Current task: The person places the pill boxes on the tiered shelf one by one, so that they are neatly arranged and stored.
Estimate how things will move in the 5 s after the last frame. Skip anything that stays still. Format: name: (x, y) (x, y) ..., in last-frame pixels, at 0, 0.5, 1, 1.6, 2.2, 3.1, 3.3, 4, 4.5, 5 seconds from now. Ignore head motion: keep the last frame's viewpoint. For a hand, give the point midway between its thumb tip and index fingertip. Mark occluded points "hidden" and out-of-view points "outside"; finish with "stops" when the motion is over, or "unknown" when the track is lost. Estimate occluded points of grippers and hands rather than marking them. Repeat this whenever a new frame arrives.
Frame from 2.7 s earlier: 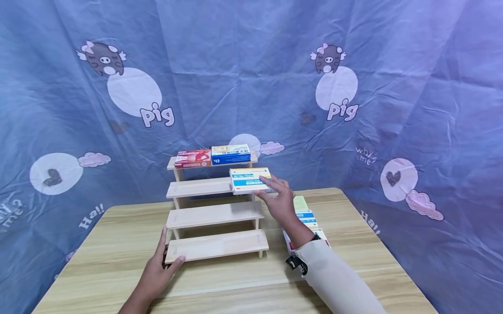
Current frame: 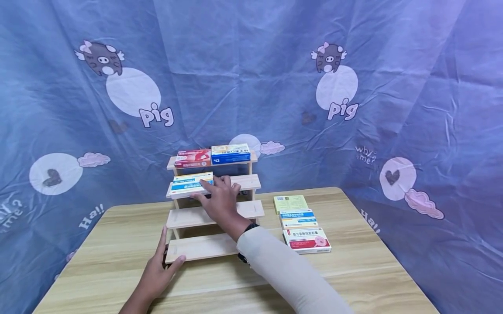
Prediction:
right hand: (197, 188) (198, 187) (199, 187) (204, 185) (211, 185) (235, 183) (242, 183) (265, 185) (283, 192) (297, 200)

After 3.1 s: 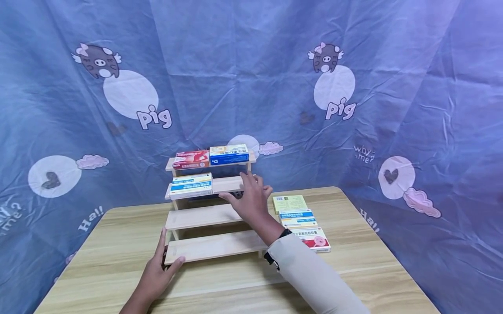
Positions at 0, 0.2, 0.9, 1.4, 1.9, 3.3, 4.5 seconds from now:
right hand: (234, 183) (241, 183) (263, 185) (281, 192) (296, 200) (320, 229) (328, 245)

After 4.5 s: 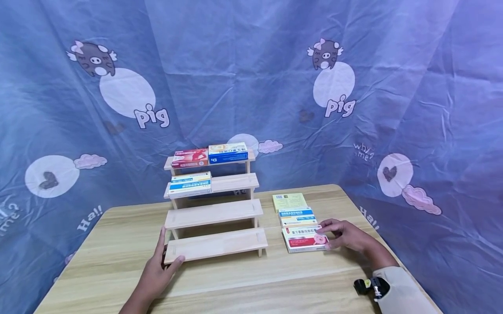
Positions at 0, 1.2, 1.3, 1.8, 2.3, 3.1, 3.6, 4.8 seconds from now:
white and red pill box: (306, 239) (308, 241) (308, 241) (308, 235) (306, 224) (302, 213) (297, 203) (260, 181)
right hand: (328, 243) (330, 243) (330, 243) (331, 238) (331, 228) (325, 217) (320, 208) (283, 183)

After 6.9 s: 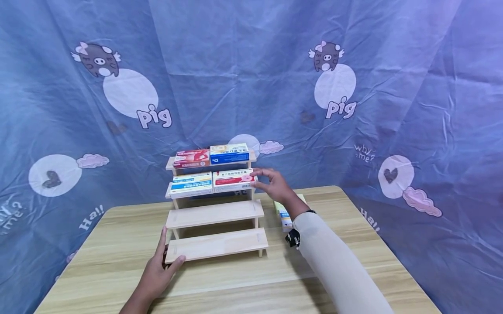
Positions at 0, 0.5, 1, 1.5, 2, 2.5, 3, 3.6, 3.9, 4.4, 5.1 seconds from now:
white and blue pill box: (286, 221) (286, 221) (286, 221) (286, 221) (286, 221) (286, 221) (286, 221) (286, 221) (286, 221) (286, 221) (301, 223)
right hand: (255, 180) (255, 180) (257, 177) (270, 178) (282, 184) (290, 192) (303, 199) (313, 207) (316, 210) (315, 216) (314, 223)

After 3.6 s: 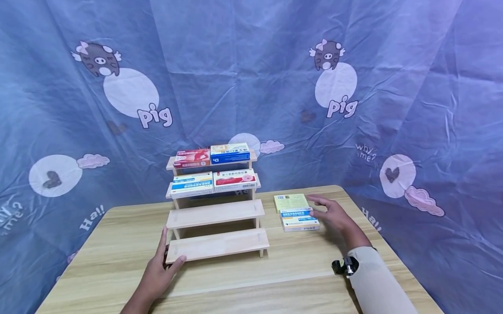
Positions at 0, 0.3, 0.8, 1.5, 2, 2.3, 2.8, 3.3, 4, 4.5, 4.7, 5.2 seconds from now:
white and blue pill box: (299, 220) (299, 220) (299, 220) (303, 220) (304, 222) (304, 221) (304, 222) (303, 220) (303, 219) (303, 217) (303, 216) (303, 208)
right hand: (314, 206) (318, 209) (316, 215) (316, 222) (315, 222) (316, 223) (315, 223) (316, 223) (317, 221) (317, 217) (318, 215) (318, 210)

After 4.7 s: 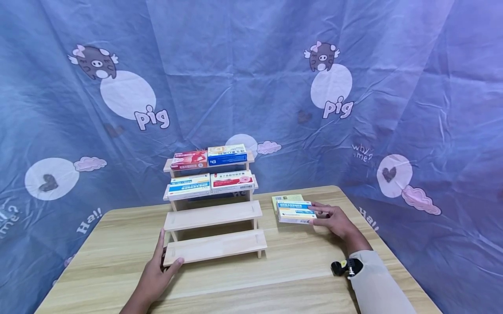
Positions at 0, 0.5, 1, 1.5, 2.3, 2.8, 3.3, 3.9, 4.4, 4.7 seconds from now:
white and blue pill box: (296, 212) (296, 205) (294, 200) (290, 195) (276, 193) (266, 196) (254, 203) (232, 213) (211, 214) (202, 216)
right hand: (315, 215) (316, 211) (314, 206) (310, 201) (298, 201) (288, 205) (275, 212) (250, 219) (228, 220) (218, 220)

